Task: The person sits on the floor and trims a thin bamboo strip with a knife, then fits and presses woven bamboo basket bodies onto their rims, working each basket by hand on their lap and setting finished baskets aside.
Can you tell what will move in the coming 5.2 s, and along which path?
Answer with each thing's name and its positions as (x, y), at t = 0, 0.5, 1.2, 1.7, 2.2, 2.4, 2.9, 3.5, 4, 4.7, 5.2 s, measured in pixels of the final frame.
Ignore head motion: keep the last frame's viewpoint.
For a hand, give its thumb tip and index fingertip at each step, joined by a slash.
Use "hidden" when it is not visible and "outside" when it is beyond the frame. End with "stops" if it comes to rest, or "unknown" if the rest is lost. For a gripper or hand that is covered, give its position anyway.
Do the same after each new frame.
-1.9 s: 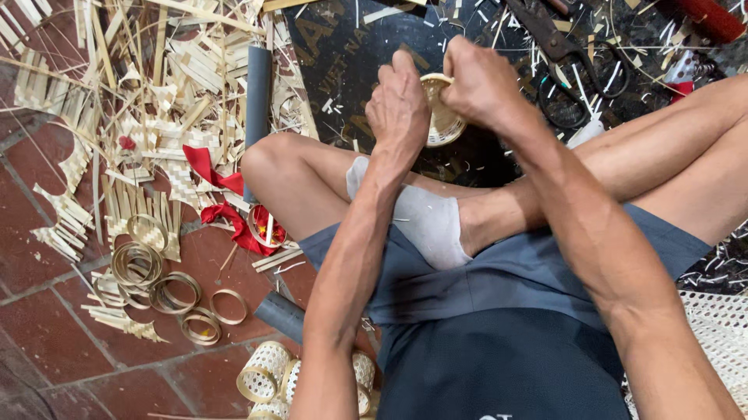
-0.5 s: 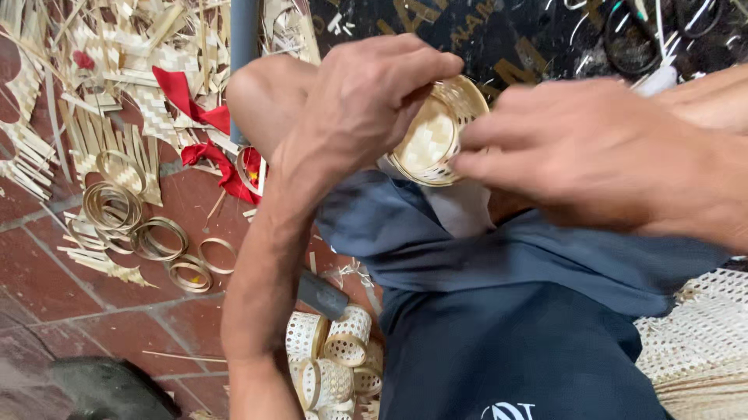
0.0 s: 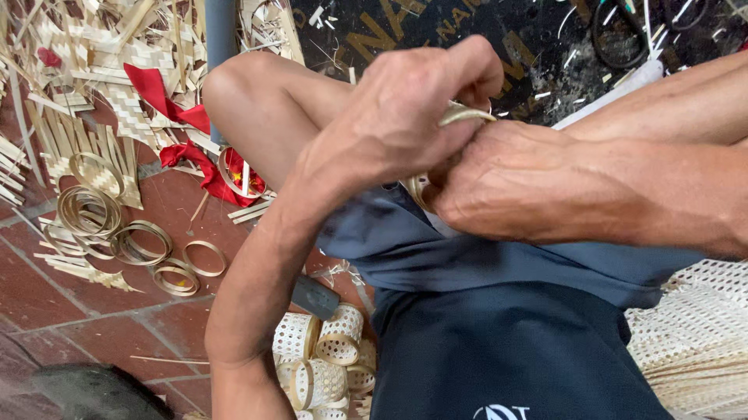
small woven bamboo basket: (438, 152) (420, 146) (437, 144) (432, 139) (392, 152) (405, 153) (415, 167) (433, 171) (427, 176) (393, 193) (448, 20)
thin bamboo rim ring: (438, 134) (450, 140) (462, 129) (454, 120) (398, 118) hidden hidden hidden hidden (396, 183) (453, 18)
curved bamboo rim strip: (456, 121) (439, 149) (450, 139) (444, 128) (394, 136) (407, 131) (426, 139) (447, 146) (442, 155) (398, 193) (465, 15)
left hand: (475, 117)/(481, 82) (485, 69)/(468, 68) (440, 194)/(419, 71) (449, 190)/(418, 62) (431, 178)/(336, 91) (432, 165)/(355, 92) (443, 203)/(367, 101) (420, 189)/(406, 140) (456, 207)/(399, 143) (409, 247)/(352, 152) (435, 87)/outside
right hand: (489, 210)/(457, 198) (487, 202)/(470, 173) (450, 194)/(445, 167) (475, 148)/(465, 121) (458, 167)/(464, 133) (445, 157)/(448, 128) (463, 164)/(468, 137) (475, 164)/(479, 152) (463, 173)/(465, 156) (472, 160)/(467, 139) outside

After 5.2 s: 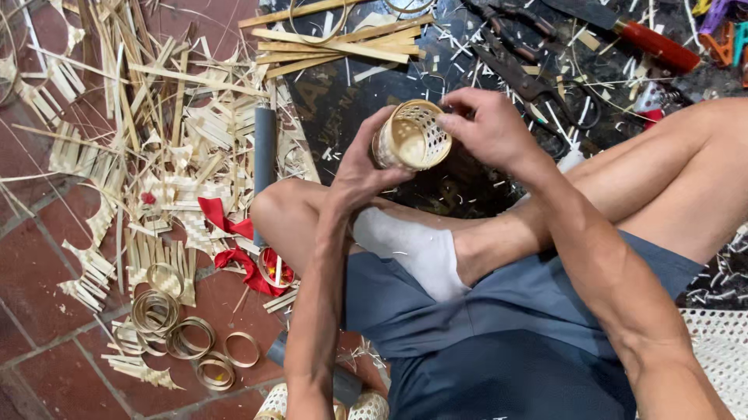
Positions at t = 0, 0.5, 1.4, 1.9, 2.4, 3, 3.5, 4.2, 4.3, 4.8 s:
small woven bamboo basket: (413, 136) (416, 138) (429, 131) (437, 118) (401, 146) (396, 143) stops
thin bamboo rim ring: (421, 133) (490, 75) (483, 107) (483, 107) (483, 107) (431, 152) (417, 151) (402, 144) stops
curved bamboo rim strip: (418, 134) (413, 137) (402, 137) (467, 45) (484, 46) stops
left hand: (416, 180)/(395, 110) (417, 172)/(393, 110) (394, 159)/(392, 130) (410, 122)/(398, 102) (390, 116)/(397, 101) (389, 178)/(386, 154) (383, 181)/(379, 161) (378, 159)/(372, 147) stops
right hand: (439, 117)/(441, 107) (478, 107)/(485, 113) (427, 173)/(434, 172) (501, 55)/(513, 51) (508, 77)/(516, 85) (476, 135)/(475, 129) (461, 129)/(448, 129) (422, 124)/(420, 118) (421, 122)/(418, 116) (409, 116)/(409, 111)

